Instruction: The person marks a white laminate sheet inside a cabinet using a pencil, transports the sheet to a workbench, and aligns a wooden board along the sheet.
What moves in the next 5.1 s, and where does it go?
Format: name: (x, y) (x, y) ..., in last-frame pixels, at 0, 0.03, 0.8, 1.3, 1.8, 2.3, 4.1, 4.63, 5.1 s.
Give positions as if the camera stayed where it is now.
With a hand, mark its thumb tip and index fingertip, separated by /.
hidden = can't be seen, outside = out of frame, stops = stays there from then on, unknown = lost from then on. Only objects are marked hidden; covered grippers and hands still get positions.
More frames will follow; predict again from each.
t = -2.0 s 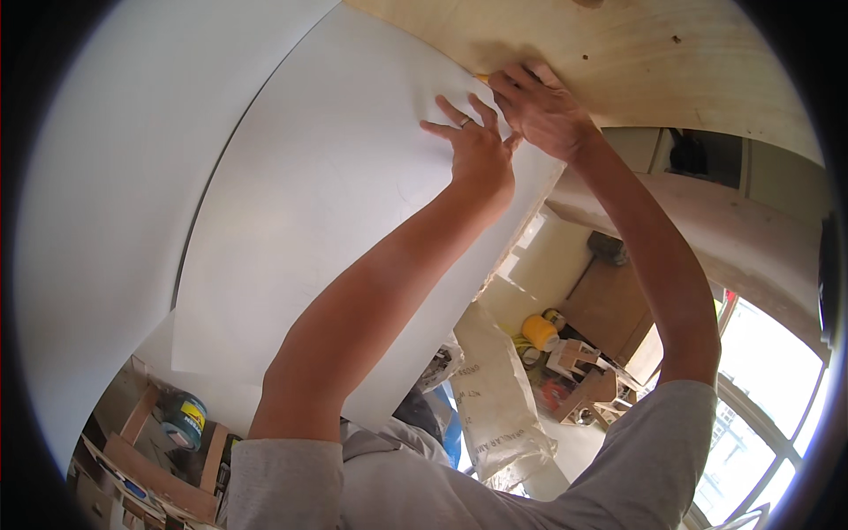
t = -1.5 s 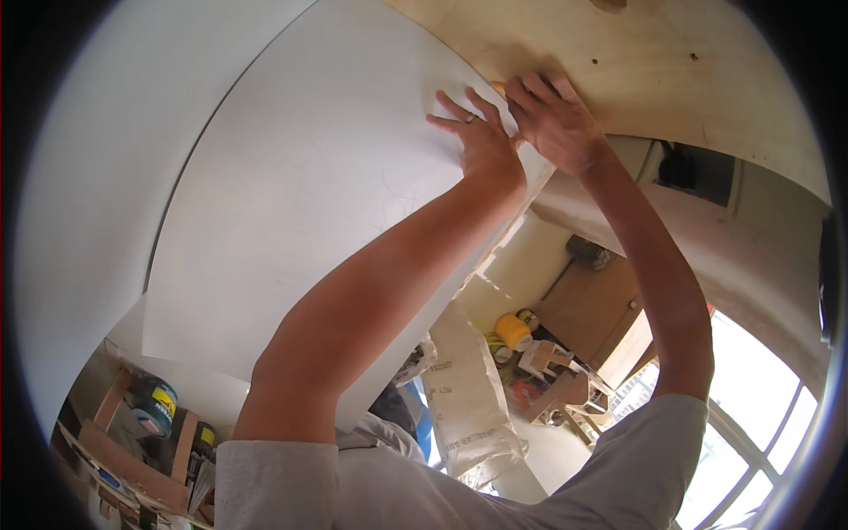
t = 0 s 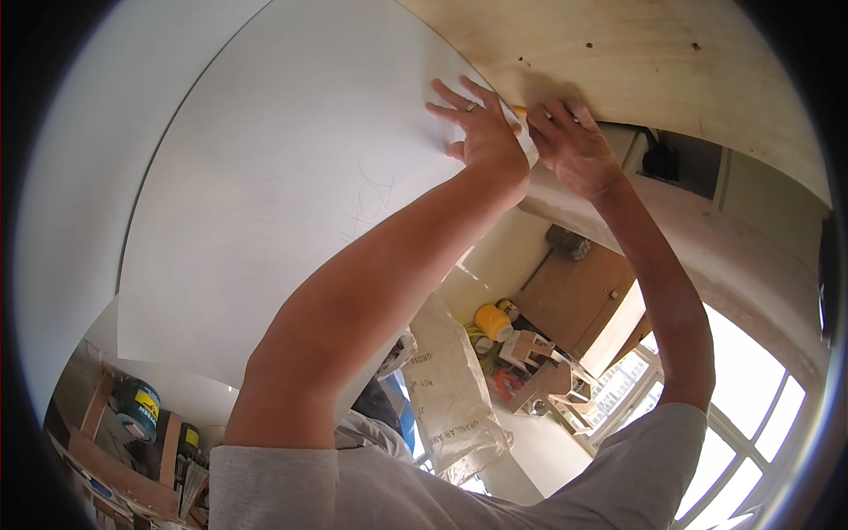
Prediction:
large white laminate sheet: (298, 205) (299, 205) (297, 206) (299, 202) (328, 207) (301, 212) (393, 191) hidden hidden
yellow pencil: (521, 110) (521, 110) (525, 112) hidden hidden hidden (479, 134) stops
left hand: (464, 166)/(503, 113) (465, 167)/(504, 113) (452, 142)/(501, 114) (472, 170)/(508, 114) (434, 116)/(492, 110) (422, 86)/(496, 101) (399, 109)/(381, 93) (278, 189)/(239, 175) (329, 150)/(284, 135)
right hand: (543, 138)/(542, 129) (544, 138)/(542, 129) (548, 141)/(547, 132) (565, 154)/(569, 152) (426, 354)/(422, 337) (360, 400)/(356, 397) (489, 206)/(489, 205) (464, 170)/(465, 167) (452, 148)/(454, 142)

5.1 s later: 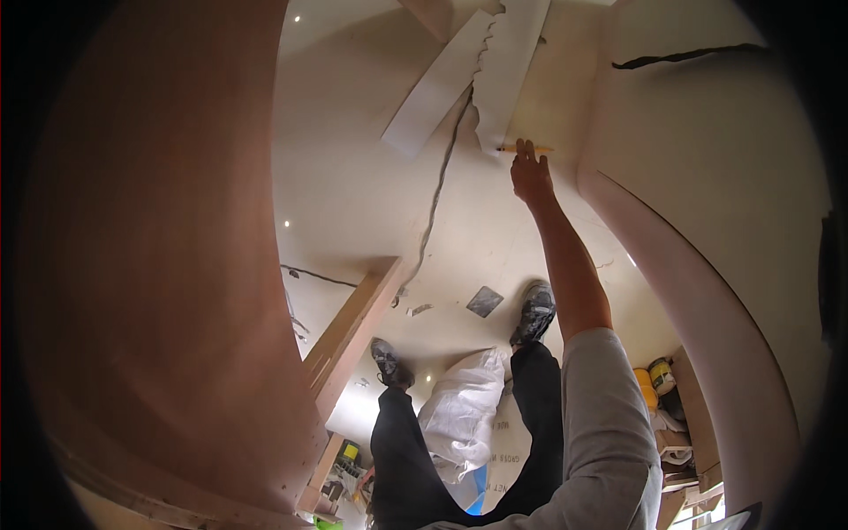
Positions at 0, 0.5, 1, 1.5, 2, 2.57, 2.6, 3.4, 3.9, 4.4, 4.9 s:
large white laminate sheet: hidden hidden (235, 505) (202, 461) (215, 475) (215, 472) (216, 470) (218, 457) (220, 474) (272, 519) (316, 491)
yellow pencil: (525, 150) (521, 209) (488, 513) outside outside outside outside (304, 481) (274, 522) (231, 495) (197, 468)
left hand: (179, 479)/(170, 465) (179, 469)/(172, 454) (175, 451)/(165, 437) (180, 415)/(163, 398) (272, 509)/(256, 494) (293, 501)/(274, 489) (293, 498)/(275, 488) (276, 486)/(276, 464) (282, 504)/(274, 482) outside/(349, 527) outside
right hand: (519, 172)/(520, 158) (522, 220)/(520, 206) (529, 388)/(558, 358) outside outside (266, 518)/(259, 506) (271, 515)/(268, 504) (286, 460)/(311, 451) (244, 503)/(260, 496) outside (217, 480)/(204, 462)

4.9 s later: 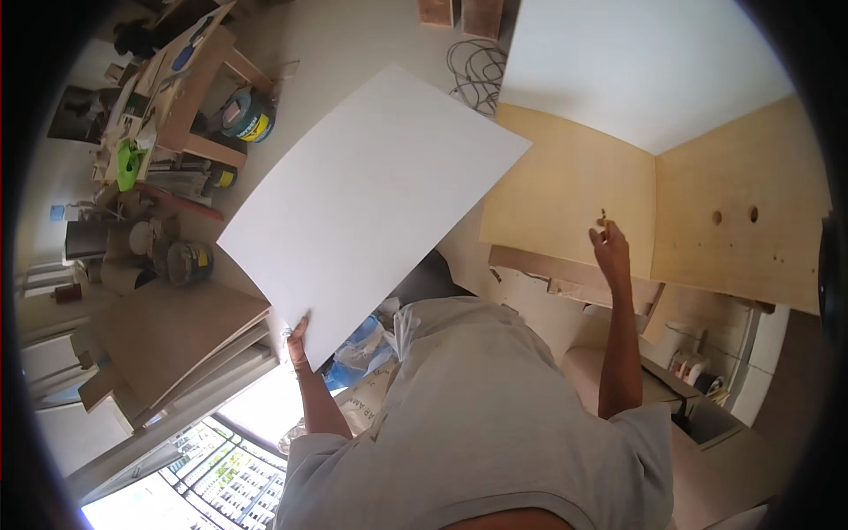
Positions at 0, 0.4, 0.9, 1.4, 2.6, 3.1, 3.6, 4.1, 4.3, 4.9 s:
large white laminate sheet: (364, 205) (340, 152) (328, 106) (297, 95) outside outside outside outside outside outside
yellow pencil: (604, 220) (632, 169) hidden hidden hidden hidden hidden hidden hidden hidden
left hand: (304, 316)/(304, 303) (273, 252)/(277, 245) (248, 205)/(258, 199) (235, 201)/(248, 193) (300, 19)/(305, 26) outside outside outside (220, 27)/(221, 37) (213, 39)/(207, 51)
right hand: (591, 228)/(598, 222) (539, 239)/(570, 191) (548, 257)/(580, 207) (450, 210)/(468, 206) (415, 17)/(416, 21) outside outside outside outside outside

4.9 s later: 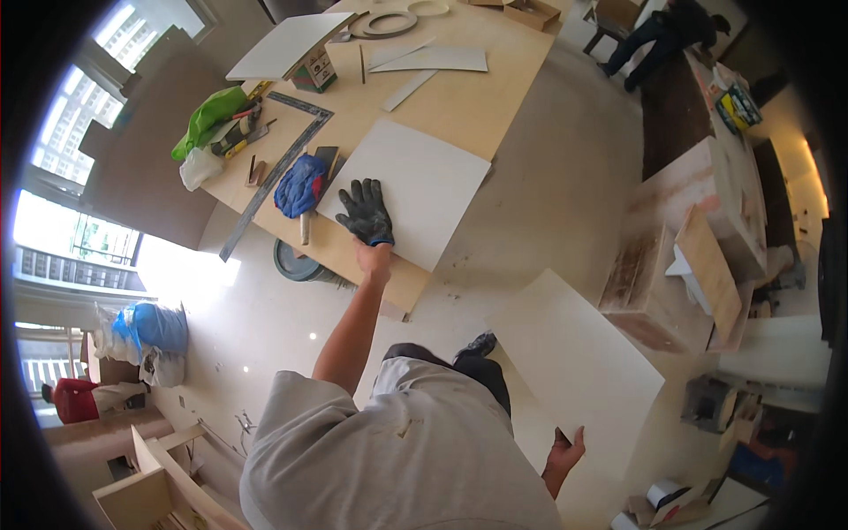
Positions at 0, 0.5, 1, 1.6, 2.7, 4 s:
large white laminate sheet: (576, 371) (645, 293) (612, 217) (491, 227) (423, 236) (419, 224)
small white laminate panel: (408, 189) (441, 133) (457, 92) stops
black work glove: (367, 213) (412, 152) (431, 106) stops
left hand: (389, 237)/(366, 224) (434, 176)/(402, 167) (446, 122)/(429, 124) (354, 353)/(368, 341) (340, 272)/(335, 262) (411, 279)/(395, 273)
right hand: (584, 426)/(581, 418) (658, 371)/(652, 366) (676, 294)/(667, 287) (536, 252)/(518, 260) (503, 320)/(499, 318) (538, 255)/(528, 259)

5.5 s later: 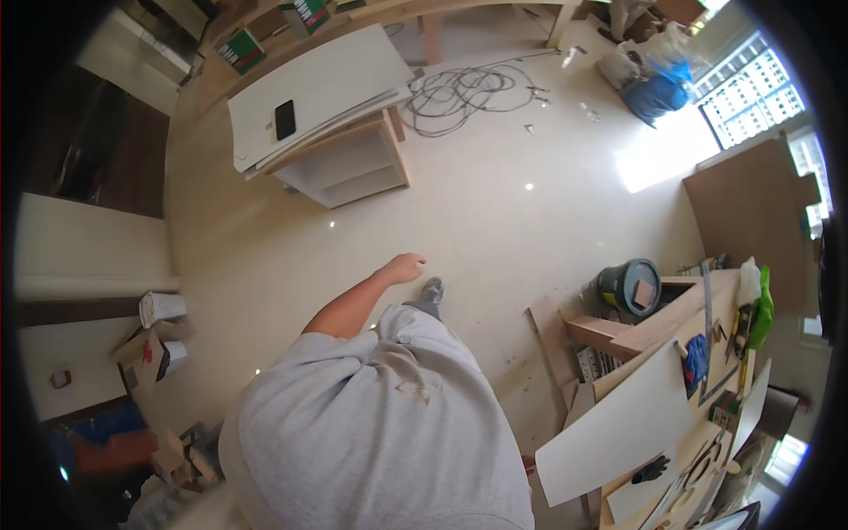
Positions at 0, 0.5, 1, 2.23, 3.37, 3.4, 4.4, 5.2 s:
large white laminate sheet: (623, 427) (623, 427) (623, 427) (623, 427) (623, 427) (623, 427) (618, 424) (639, 440)
long wooden board: hidden hidden outside outside (699, 299) (697, 303) (674, 332) (677, 331)
left hand: (424, 269)/(427, 259) (486, 214)/(492, 207) (452, 61)/(453, 55) (434, 6)/outside (667, 278)/(674, 282) (666, 284)/(672, 288) (648, 313)/(659, 315) (653, 319)/(662, 318)
right hand: (548, 478)/(552, 458) (563, 361)/(553, 358) (589, 228)/(585, 234) (516, 234)/(511, 244) (499, 472)/(487, 476) (490, 472)/(474, 475) (525, 472)/(524, 461) (555, 483)/(552, 483)

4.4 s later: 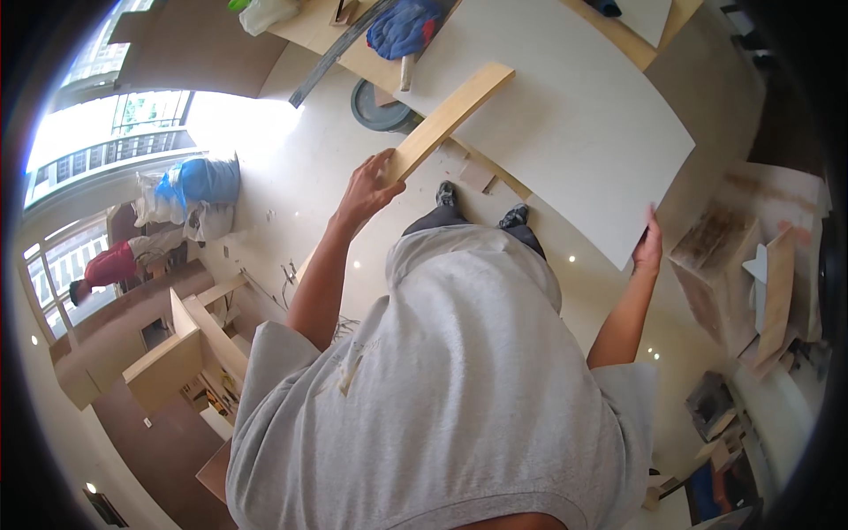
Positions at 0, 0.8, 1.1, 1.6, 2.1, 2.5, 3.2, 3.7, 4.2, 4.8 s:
large white laminate sheet: (556, 113) (568, 120) (552, 100) (529, 88) (526, 83) (533, 83) (536, 93) (518, 86) (517, 83) (515, 80)
long wooden board: (395, 170) (391, 171) (383, 171) (376, 197) (380, 190) (465, 123) (512, 117) stops
blue cloth bundle with dark sanding block: (404, 24) (404, 24) (404, 24) (404, 24) (404, 24) (404, 24) (404, 24) (377, 20) (383, 21) outside
left hand: (402, 183)/(393, 149) (403, 181)/(393, 150) (400, 179)/(389, 150) (403, 184)/(387, 154) (408, 180)/(389, 148) (491, 124)/(475, 84) (430, 124)/(422, 113) (414, 31)/(388, 1) (434, 20)/outside outside
right hand: (657, 203)/(644, 196) (664, 205)/(664, 193) (653, 184)/(652, 173) (635, 171)/(636, 164) (628, 171)/(619, 163) (608, 184)/(617, 175) (620, 181)/(617, 173) (646, 208)/(645, 204) unknown

